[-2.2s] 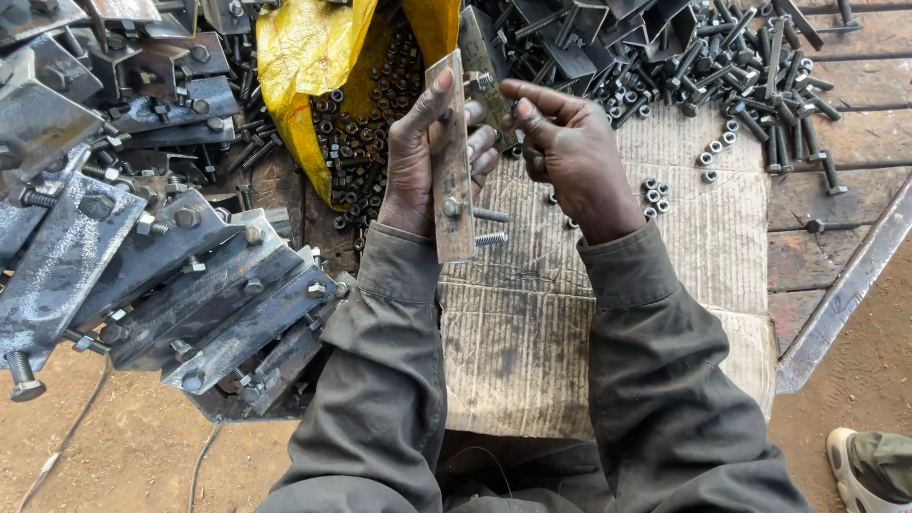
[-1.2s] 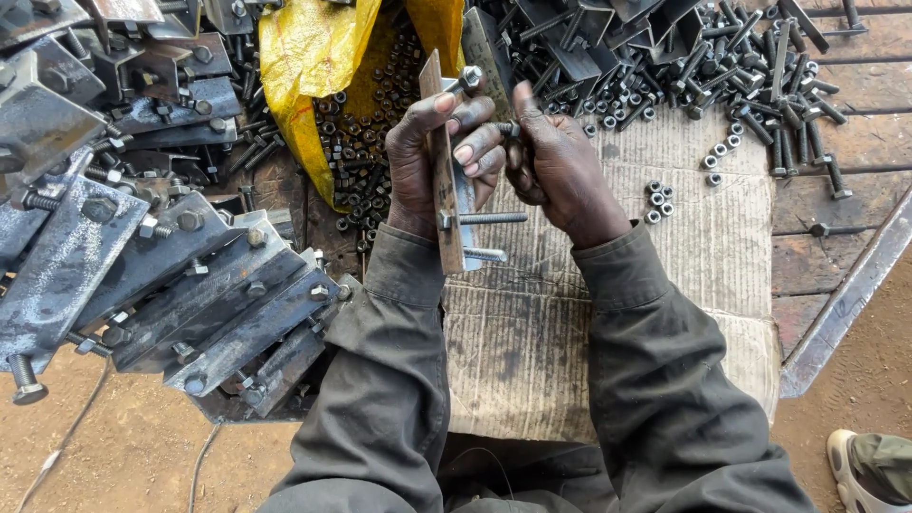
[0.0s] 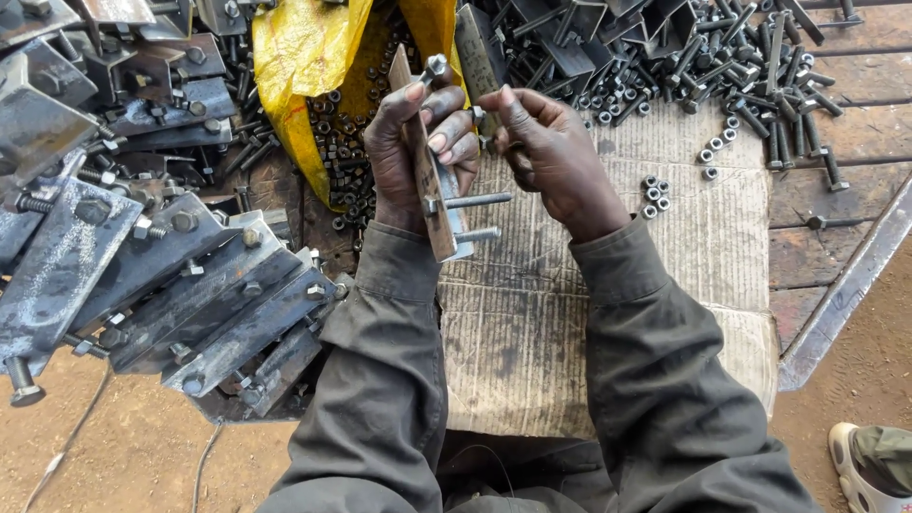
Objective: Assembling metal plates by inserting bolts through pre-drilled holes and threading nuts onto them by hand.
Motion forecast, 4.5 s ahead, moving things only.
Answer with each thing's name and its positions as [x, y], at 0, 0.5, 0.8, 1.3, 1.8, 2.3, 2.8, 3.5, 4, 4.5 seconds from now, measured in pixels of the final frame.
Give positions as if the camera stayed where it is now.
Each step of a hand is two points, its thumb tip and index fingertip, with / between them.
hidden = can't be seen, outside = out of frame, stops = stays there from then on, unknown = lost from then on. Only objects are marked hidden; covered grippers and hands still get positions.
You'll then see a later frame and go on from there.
steel angle bracket with bolts: [430, 154] [465, 139] [503, 96] [452, 118] [438, 113] [436, 116] [432, 114] [422, 114] stops
small hex nut: [477, 114] hidden hidden hidden [463, 80] [454, 75] [454, 75] [438, 69] [446, 69] hidden
small hex nut: hidden hidden hidden [559, 114] [544, 110] [512, 108] [506, 118] [491, 113] [490, 115] hidden
left hand: [420, 89]/[441, 71] [467, 74]/[456, 80] [498, 87]/[454, 96] [476, 102]/[480, 111] [481, 103]/[486, 97] [466, 129]/[465, 97] [465, 132]/[457, 98] [452, 128]/[444, 102] [453, 128]/[446, 103] [442, 80]/[444, 91]
right hand: [507, 94]/[492, 125] [474, 142]/[478, 162] [517, 96]/[505, 117] [560, 124]/[544, 77] [542, 126]/[521, 95] [514, 103]/[492, 104] [507, 122]/[505, 110] [518, 86]/[495, 121] [517, 88]/[499, 125] [537, 111]/[517, 96]

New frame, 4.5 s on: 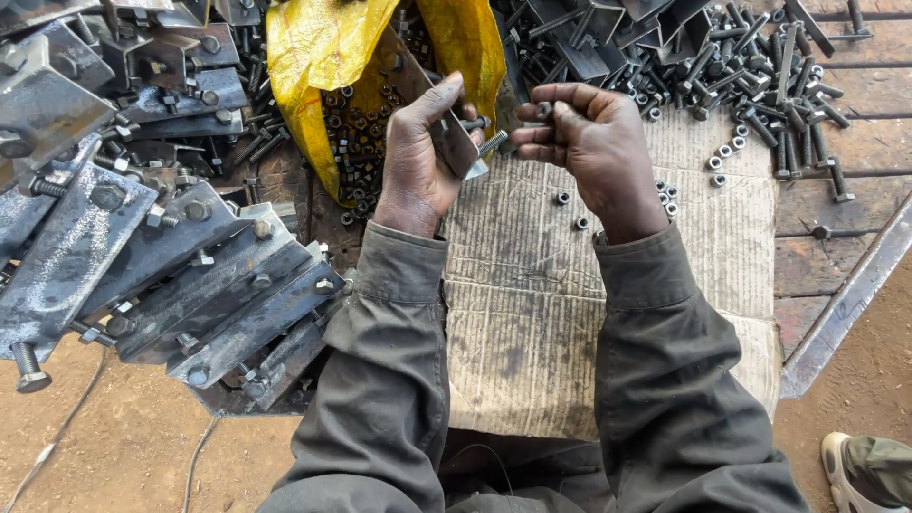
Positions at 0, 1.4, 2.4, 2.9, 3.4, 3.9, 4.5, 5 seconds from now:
steel angle bracket with bolts: [436, 107] [415, 101] [409, 108] [425, 97] [369, 31] outside stops
small hex nut: [544, 110] hidden [461, 148] hidden hidden hidden hidden hidden
left hand: [458, 77]/[459, 88] [450, 78]/[434, 102] [420, 78]/[422, 83] [469, 134]/[408, 87] outside [537, 100]/[539, 93] [542, 109]/[542, 105] [535, 101]/[522, 75]
right hand: [550, 112]/[530, 97] [478, 130]/[491, 162] [475, 133]/[472, 164] [541, 79]/[530, 121] [566, 80]/[557, 115] [575, 139]/[569, 140] [581, 100]/[604, 84] [564, 98]/[570, 101]

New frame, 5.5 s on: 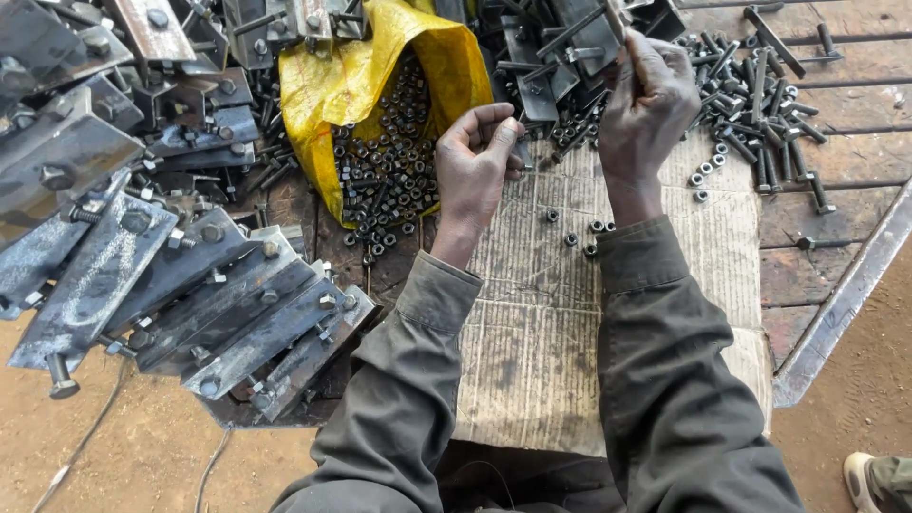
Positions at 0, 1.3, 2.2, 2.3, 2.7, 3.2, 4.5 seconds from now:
rust-streaked steel angle bracket with bolts: [587, 31] [521, 59] [519, 124] [527, 113] [516, 127] [514, 160] [515, 161]
left hand: [514, 120]/[513, 110] [504, 98]/[507, 70] [504, 101]/[508, 86] [503, 103]/[506, 93] [499, 108]/[511, 103] [531, 127]/[478, 109] [496, 96]/[551, 109]
right hand: [625, 49]/[631, 31] [534, 119]/[518, 124] [617, 221]/[615, 188] [619, 216]/[615, 185] [615, 207]/[618, 180] [679, 98]/[666, 86] [557, 138]/[600, 177]

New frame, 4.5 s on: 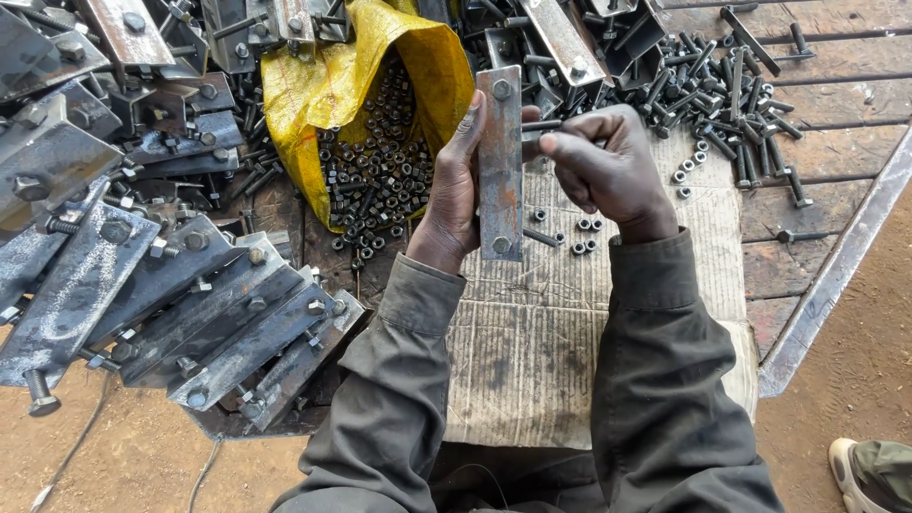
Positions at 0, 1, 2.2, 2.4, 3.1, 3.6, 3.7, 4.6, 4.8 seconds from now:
rust-streaked steel angle bracket with bolts: [500, 162] [490, 157] [469, 148] stops
left hand: [480, 98]/[535, 110] [448, 91]/[506, 101] [433, 93]/[478, 110] [433, 94]/[481, 111] [433, 92]/[480, 106] [427, 90]/[477, 109] [427, 89]/[477, 112] [439, 95]/[484, 111] [435, 94]/[482, 110]
right hand: [540, 139]/[584, 177] [583, 89]/[546, 124] [554, 92]/[525, 123] [531, 112]/[529, 118] [536, 115]/[513, 106] [515, 123]/[520, 111] [512, 120]/[518, 114] [537, 105]/[542, 159] [539, 98]/[521, 126]

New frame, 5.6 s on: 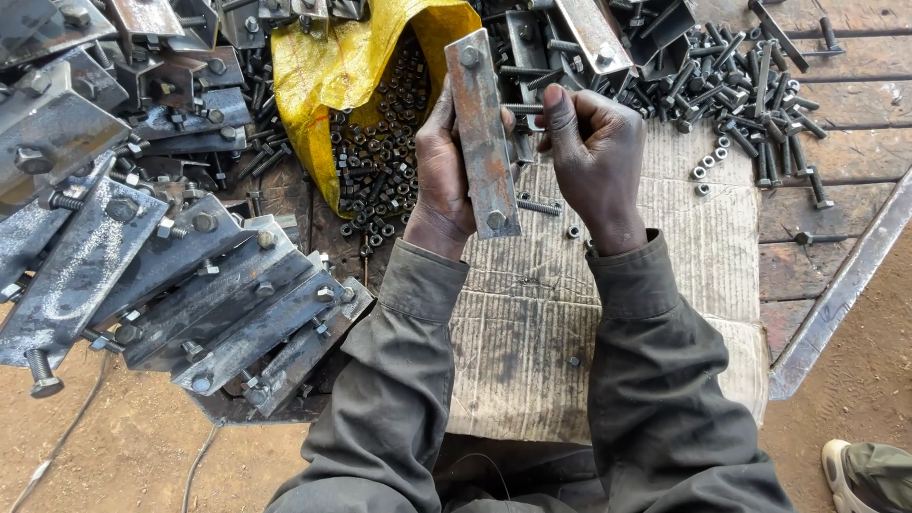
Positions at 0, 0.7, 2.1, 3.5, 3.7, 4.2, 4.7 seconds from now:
rust-streaked steel angle bracket with bolts: [482, 134] [465, 134] [498, 146] [448, 130] [446, 127] [430, 129] [432, 128]
small hex nut: [546, 108] [531, 105] hidden [478, 86] [479, 85] [460, 90] [464, 91]
small hex nut: [574, 361] [574, 361] [552, 376] [535, 167] [533, 165] [516, 156] [515, 160]
left hand: [449, 77]/[494, 98] [438, 78]/[478, 99] [495, 98]/[498, 101] [452, 79]/[460, 82] [447, 81]/[458, 85] [427, 78]/[418, 114] [429, 79]/[416, 123]
right hand: [545, 91]/[536, 127] [561, 88]/[543, 100] [548, 385]/[554, 365] [536, 136]/[544, 190] [558, 130]/[540, 155] [552, 134]/[524, 141] [548, 138]/[524, 168]

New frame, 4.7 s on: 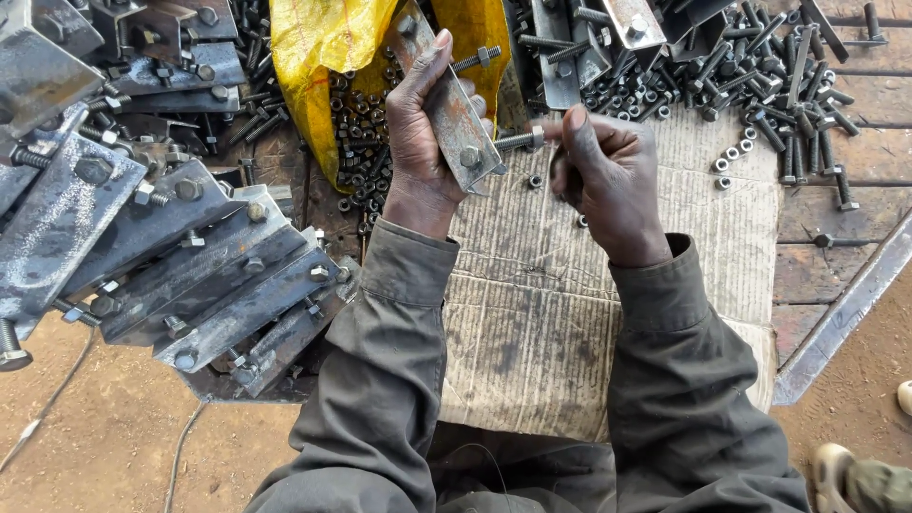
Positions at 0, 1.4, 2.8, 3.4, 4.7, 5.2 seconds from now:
rust-streaked steel angle bracket with bolts: [445, 95] [491, 103] [554, 155] [550, 158] [542, 152] [538, 151]
small hex nut: [483, 56] [546, 64] [588, 125] [586, 126] [580, 120] [576, 118]
small hex nut: [537, 137] [548, 156] [566, 200] [562, 197] [542, 171] [516, 141]
small hex nut: hidden [661, 125] [634, 91] [635, 94] [613, 84] [603, 83]
left hand: [445, 39]/[428, 89] [505, 95]/[449, 15] [560, 166]/[585, 57] [557, 169]/[589, 62] [543, 157]/[577, 63] [543, 158]/[574, 59]
right hand: [574, 114]/[543, 147] [658, 105]/[663, 87] [611, 87]/[635, 91] [610, 93]/[641, 66] [667, 81]/[644, 102] [656, 80]/[628, 93]

